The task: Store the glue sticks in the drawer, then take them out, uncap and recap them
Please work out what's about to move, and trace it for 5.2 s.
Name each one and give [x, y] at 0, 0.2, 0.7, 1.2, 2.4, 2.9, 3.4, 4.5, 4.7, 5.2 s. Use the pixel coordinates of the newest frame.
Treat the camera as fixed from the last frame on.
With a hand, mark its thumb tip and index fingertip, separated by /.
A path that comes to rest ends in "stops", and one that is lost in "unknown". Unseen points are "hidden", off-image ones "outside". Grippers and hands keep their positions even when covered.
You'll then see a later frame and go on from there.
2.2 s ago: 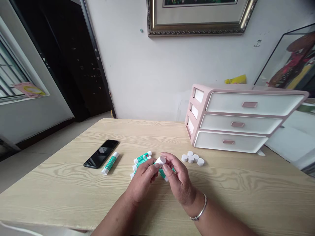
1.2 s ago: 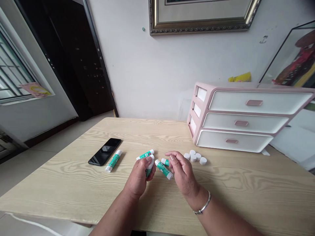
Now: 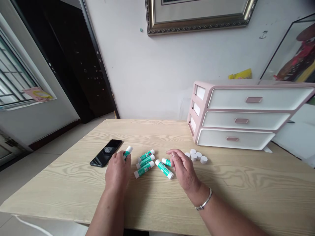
green and white glue stick: [126, 155] [124, 157] [123, 160] [117, 163] stops
green and white glue stick: [145, 155] [145, 155] [145, 155] [145, 155] [148, 156] [148, 156] [148, 157] [146, 156] [150, 157] [157, 162]
white glue stick cap: [187, 155] [187, 155] [187, 155] hidden hidden [178, 154] [169, 156] [158, 173] [167, 155] [166, 155]
left hand: [128, 155]/[125, 152] [124, 159]/[123, 155] [121, 162]/[121, 156] [139, 156]/[138, 152] [145, 158]/[145, 156] [145, 160]/[145, 156] [148, 160]/[146, 159] [146, 157]/[146, 156] [152, 159]/[154, 160] [156, 167]/[157, 165]
right hand: [174, 152]/[167, 155] [174, 152]/[167, 155] [175, 152]/[167, 154] [182, 146]/[177, 146] [186, 156]/[182, 152] [178, 155]/[173, 149] [167, 158]/[164, 153] [160, 172]/[156, 165] [168, 153]/[167, 146] [168, 154]/[166, 147]

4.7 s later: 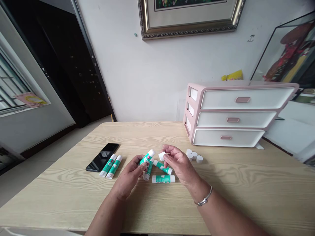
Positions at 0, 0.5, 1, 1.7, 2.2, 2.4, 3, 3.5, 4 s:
green and white glue stick: [146, 159] [152, 163] [151, 165] [136, 170] [132, 170] [133, 170] [129, 159] [129, 161] [126, 162]
green and white glue stick: [167, 165] [167, 165] [167, 165] [167, 165] [167, 165] [167, 165] [167, 165] [174, 134] [172, 136]
white glue stick cap: [162, 156] [161, 156] [157, 159] [139, 160] [134, 163] [135, 162] [132, 153] [130, 157] [128, 157]
left hand: [148, 161]/[150, 161] [153, 168]/[154, 166] [154, 169]/[157, 162] [137, 157]/[141, 173] [133, 158]/[135, 172] [134, 158]/[134, 171] [133, 156]/[131, 163] [126, 165]/[126, 160] [122, 165]/[125, 161]
right hand: [164, 154]/[162, 147] [163, 155]/[161, 148] [159, 162]/[155, 153] [166, 155]/[164, 149] [169, 151]/[167, 148] [173, 148]/[171, 144] [179, 144]/[176, 137] [180, 137]/[178, 135] [179, 138]/[177, 137]

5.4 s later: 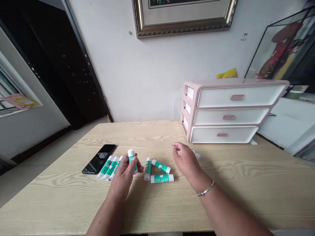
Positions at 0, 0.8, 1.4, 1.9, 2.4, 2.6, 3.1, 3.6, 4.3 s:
green and white glue stick: [133, 161] [141, 164] [144, 166] [144, 166] [148, 168] [150, 168] [149, 169] [133, 172] [129, 167]
white glue stick cap: hidden [184, 153] [180, 154] [169, 153] [158, 159] [156, 162] [153, 166] [137, 163] hidden
left hand: [137, 157]/[138, 157] [147, 164]/[146, 161] [150, 168]/[150, 163] [150, 169]/[151, 162] [153, 173]/[155, 167] [154, 175]/[156, 167] [153, 172]/[155, 173] [135, 158]/[136, 177] [132, 157]/[133, 170]
right hand: [176, 149]/[173, 145] [186, 155]/[181, 151] [182, 156]/[176, 151] [169, 154]/[166, 150] [160, 160]/[158, 155] [159, 163]/[155, 157] [155, 169]/[150, 159] [163, 160]/[160, 156] [164, 158]/[161, 158]

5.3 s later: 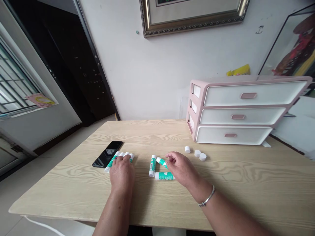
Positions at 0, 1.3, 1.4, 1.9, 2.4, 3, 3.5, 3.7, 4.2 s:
green and white glue stick: [153, 166] [147, 162] [146, 161] [145, 158] [150, 159] [153, 159] [155, 163] [155, 165] [141, 169]
white glue stick cap: [188, 149] hidden hidden [180, 149] [166, 155] [163, 157] [162, 159] [160, 160] [144, 160]
left hand: [128, 162]/[129, 157] [148, 162]/[147, 163] [147, 160]/[146, 161] [147, 156]/[144, 157] [149, 158]/[147, 157] [149, 160]/[149, 159] [158, 167]/[158, 162] [159, 169]/[162, 163] [142, 156]/[145, 173]
right hand: [169, 161]/[165, 158] [183, 153]/[182, 148] [183, 153]/[182, 149] [181, 151]/[177, 147] [166, 156]/[162, 151] [164, 158]/[160, 151] [164, 161]/[159, 149] [162, 165]/[158, 150] [165, 159]/[162, 151]

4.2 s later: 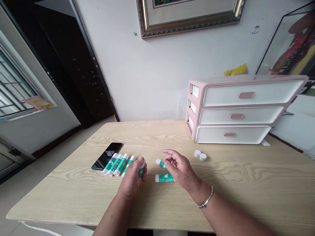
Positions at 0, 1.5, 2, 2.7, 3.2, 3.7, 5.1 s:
green and white glue stick: [141, 170] [138, 162] [131, 165] stops
green and white glue stick: [165, 178] [165, 178] [168, 178] [165, 174] [158, 163] [159, 167] [144, 164]
green and white glue stick: [162, 164] [162, 164] [162, 164] [162, 164] [162, 164] hidden [173, 148]
white glue stick cap: [144, 162] [140, 159] [135, 157] stops
white glue stick cap: [197, 153] [197, 153] hidden hidden [169, 155] [165, 162] [147, 161]
left hand: [142, 157]/[145, 174] [137, 164]/[137, 159] [163, 177]/[165, 166] [163, 177]/[165, 173] [158, 167]/[157, 165] [161, 172]/[163, 165] [148, 162]/[143, 166]
right hand: [165, 160]/[162, 152] [179, 154]/[174, 151] [195, 152]/[191, 151] [187, 152]/[182, 145] [168, 155]/[167, 146] [164, 163]/[159, 152] [177, 154]/[173, 149]

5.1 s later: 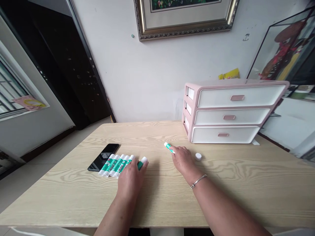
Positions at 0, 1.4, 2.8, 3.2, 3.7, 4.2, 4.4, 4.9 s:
green and white glue stick: [170, 147] [148, 162] [155, 167] [152, 167] [151, 167] [143, 169] [140, 170] [155, 179]
white glue stick cap: [198, 157] hidden [159, 163] [156, 165] [149, 164] [143, 163] [141, 162] hidden
left hand: [145, 162]/[140, 167] [151, 161]/[151, 165] [153, 173]/[156, 174] [156, 166]/[157, 175] [154, 164]/[152, 177] unknown
right hand: [174, 154]/[170, 149] [185, 150]/[183, 146] [160, 166]/[155, 154] [158, 171]/[151, 155] [156, 175]/[154, 153] [156, 173]/[152, 161] [155, 173]/[151, 162] [155, 165]/[152, 163]

